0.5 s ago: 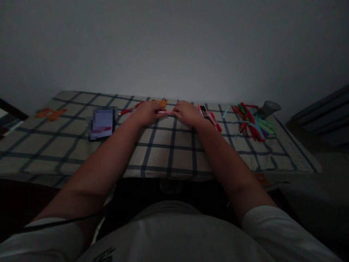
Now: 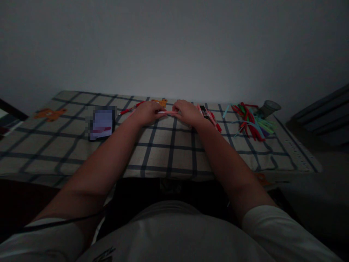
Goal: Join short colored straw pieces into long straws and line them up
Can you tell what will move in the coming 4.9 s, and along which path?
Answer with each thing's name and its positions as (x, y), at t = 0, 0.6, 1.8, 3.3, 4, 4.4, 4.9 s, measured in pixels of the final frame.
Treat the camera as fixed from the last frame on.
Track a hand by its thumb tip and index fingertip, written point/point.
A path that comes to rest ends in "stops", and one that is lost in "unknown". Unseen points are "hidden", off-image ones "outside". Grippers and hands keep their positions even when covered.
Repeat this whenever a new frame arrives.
pink straw piece: (160, 112) (160, 112) (160, 112) (160, 110) (156, 106) stops
coral pink straw piece: (172, 114) (172, 113) (172, 113) (176, 108) (180, 102) (182, 103) (180, 109)
left hand: (165, 114)/(165, 112) (166, 114)/(165, 112) (166, 114)/(165, 113) (163, 111)/(163, 110) (158, 107)/(159, 107) (158, 106)/(158, 107) (159, 109)/(159, 108)
right hand: (171, 114)/(172, 112) (172, 111)/(172, 114) (171, 114)/(172, 112) (178, 109)/(176, 107) (181, 102)/(180, 101) (182, 102)/(181, 102) (182, 108)/(180, 110)

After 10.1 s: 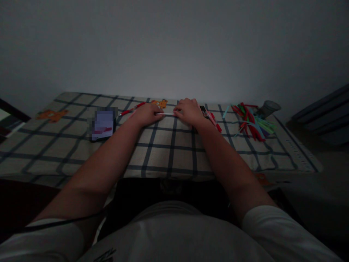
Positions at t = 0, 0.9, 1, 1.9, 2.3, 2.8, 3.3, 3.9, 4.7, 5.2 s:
pink straw piece: (159, 114) (159, 113) (159, 114) (155, 110) (155, 110) (156, 110) (156, 105) stops
left hand: (163, 115)/(163, 116) (164, 115)/(164, 115) (164, 115)/(164, 115) (159, 112)/(160, 111) (159, 112)/(160, 111) (160, 111)/(161, 110) (160, 105)/(161, 105) (159, 104)/(162, 102) stops
right hand: (175, 110)/(174, 112) (176, 112)/(175, 114) (176, 112)/(175, 115) (184, 118)/(183, 119) (186, 118)/(185, 120) (185, 118)/(185, 120) (187, 117)/(185, 119) (186, 117)/(184, 118) (178, 114)/(182, 117) (180, 114)/(182, 116)

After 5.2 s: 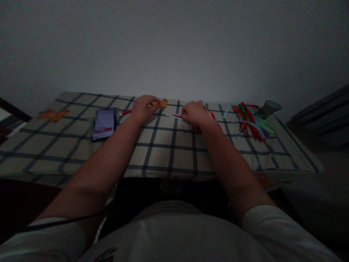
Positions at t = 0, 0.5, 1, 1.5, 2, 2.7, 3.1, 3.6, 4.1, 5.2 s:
pink straw piece: (157, 104) (157, 104) (156, 104) (157, 105) (157, 107) (157, 110) (157, 110) (157, 110) (161, 112) (164, 115)
left hand: (158, 105)/(160, 103) (157, 105)/(159, 102) (158, 105)/(160, 103) (159, 105)/(160, 105) (159, 107)/(159, 107) (160, 111)/(161, 111) (160, 110)/(160, 110) (160, 110)/(160, 111) (162, 113)/(163, 113) (165, 117)/(168, 116)
right hand: (180, 114)/(183, 116) (180, 114)/(183, 116) (179, 114)/(184, 118) (185, 118)/(184, 120) (185, 118)/(185, 120) (180, 114)/(179, 116) (182, 115)/(181, 116) (182, 115)/(180, 116) (179, 114)/(178, 116) (176, 114)/(174, 115)

